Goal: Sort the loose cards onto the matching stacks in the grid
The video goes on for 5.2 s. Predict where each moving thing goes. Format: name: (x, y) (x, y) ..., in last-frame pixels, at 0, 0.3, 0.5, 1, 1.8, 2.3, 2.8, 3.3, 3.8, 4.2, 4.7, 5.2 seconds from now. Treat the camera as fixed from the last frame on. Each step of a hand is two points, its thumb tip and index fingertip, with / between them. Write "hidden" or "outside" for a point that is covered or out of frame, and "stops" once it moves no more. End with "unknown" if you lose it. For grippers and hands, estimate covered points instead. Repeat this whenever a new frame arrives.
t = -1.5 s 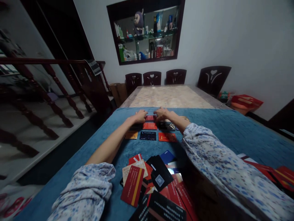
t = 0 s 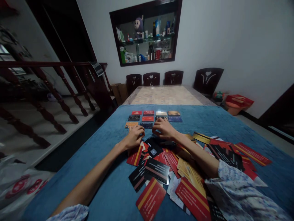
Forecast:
black card: (149, 141) (149, 141) (149, 141) (149, 141) (154, 137) (156, 138) (156, 139) (157, 138) (155, 136) (153, 134) (153, 133) (152, 131)
left hand: (142, 136)/(144, 138) (148, 142)/(150, 146) (150, 144)/(152, 146) (155, 149)/(155, 143) (150, 146)/(156, 143) (152, 146)/(155, 143) (156, 149)/(155, 146) (155, 147)/(152, 148) (147, 137)/(152, 136) (145, 137)/(151, 132) (145, 138)/(151, 132) (144, 136)/(149, 128)
right hand: (154, 133)/(154, 133) (155, 134)/(154, 136) (154, 135)/(154, 136) (156, 137)/(151, 137) (160, 137)/(153, 134) (164, 143)/(154, 137) (162, 145)/(155, 138) (163, 143)/(158, 140) (162, 133)/(156, 134) (163, 135)/(155, 131) (162, 134)/(155, 130) (160, 137)/(154, 127)

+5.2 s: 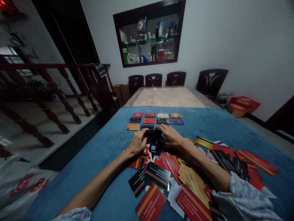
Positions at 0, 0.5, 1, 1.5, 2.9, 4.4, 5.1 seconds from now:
black card: (153, 134) (152, 133) (149, 126) (147, 126) stops
red card with gold stripe: (136, 161) (136, 161) (136, 161) (136, 161) (136, 161) (136, 161) (135, 152)
left hand: (145, 138)/(150, 131) (145, 139)/(149, 129) (142, 131)/(147, 123) (141, 130)/(144, 125) (141, 131)/(146, 128) (132, 147)/(131, 153) (137, 153)/(134, 153)
right hand: (162, 140)/(155, 130) (159, 139)/(155, 129) (155, 131)/(153, 123) (151, 130)/(151, 125) (152, 131)/(151, 128) (142, 155)/(134, 153) (140, 154)/(141, 149)

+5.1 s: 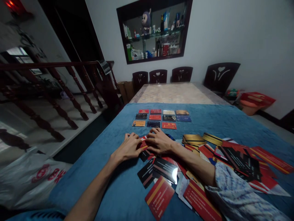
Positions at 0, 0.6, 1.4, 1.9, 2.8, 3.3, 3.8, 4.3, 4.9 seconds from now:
red card with gold stripe: (144, 146) (144, 146) (141, 140) (140, 140) (141, 138) (141, 138) (141, 136) (142, 133) (150, 125)
left hand: (144, 147)/(141, 148) (144, 150)/(141, 150) (135, 142)/(138, 145) (132, 140)/(139, 138) (134, 140)/(138, 138) (134, 139)/(138, 136) (137, 141)/(140, 132) (138, 139)/(141, 129) (145, 129)/(148, 122)
right hand: (147, 149)/(147, 144) (147, 150)/(146, 143) (148, 139)/(144, 138) (149, 137)/(145, 136) (148, 139)/(141, 134) (147, 139)/(141, 133) (147, 141)/(143, 129) (150, 138)/(146, 127) (156, 129)/(155, 122)

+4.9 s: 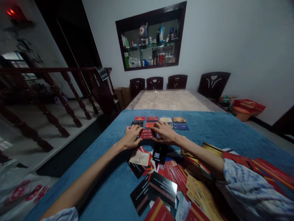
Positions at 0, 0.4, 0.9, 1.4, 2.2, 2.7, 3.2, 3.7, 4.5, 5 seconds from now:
red card with gold stripe: (146, 134) (151, 125) (152, 119) stops
left hand: (141, 139)/(144, 131) (145, 129)/(148, 123) (147, 122)/(149, 119) (148, 121)/(149, 121) (148, 122)/(150, 120) (146, 120)/(149, 118) (140, 131)/(144, 130) (134, 149)/(138, 148) (135, 165)/(140, 157) (135, 161)/(138, 160)
right hand: (153, 139)/(152, 131) (157, 129)/(155, 124) (157, 122)/(157, 119) (158, 121)/(157, 120) (157, 121)/(156, 119) (158, 119)/(155, 115) (157, 125)/(157, 128) (149, 147)/(149, 148) (144, 170)/(144, 159) (144, 164)/(146, 160)

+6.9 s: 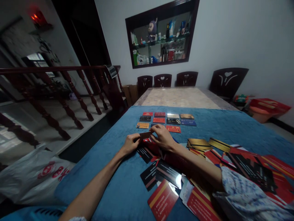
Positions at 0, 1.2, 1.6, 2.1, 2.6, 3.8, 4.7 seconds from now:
cream card with printed text: (145, 135) (144, 137) (145, 136) (145, 135) (146, 136) (168, 119) (173, 112)
left hand: (141, 139)/(145, 139) (137, 138)/(142, 135) (139, 140)/(143, 134) (139, 138)/(144, 131) (141, 141)/(145, 132) (160, 123)/(164, 120) (167, 116)/(168, 114)
right hand: (151, 134)/(149, 133) (151, 137)/(147, 133) (153, 138)/(147, 132) (152, 137)/(148, 130) (151, 139)/(151, 132) (173, 124)/(172, 120) (178, 116)/(177, 114)

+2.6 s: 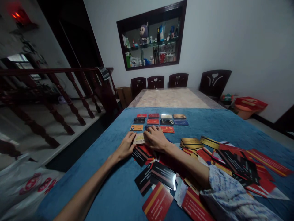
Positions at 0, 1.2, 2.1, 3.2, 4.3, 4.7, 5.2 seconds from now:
cream card with printed text: (140, 139) (161, 119) (166, 112) (166, 114) stops
left hand: (135, 144)/(139, 134) (154, 125)/(157, 121) (161, 117)/(162, 115) (161, 119)/(161, 119) (156, 117)/(159, 118) (147, 126)/(151, 127) (139, 142)/(142, 143)
right hand: (146, 141)/(145, 135) (166, 125)/(165, 121) (171, 117)/(170, 115) (170, 116)/(171, 117) (168, 115)/(166, 116) (159, 123)/(157, 125) (148, 142)/(148, 142)

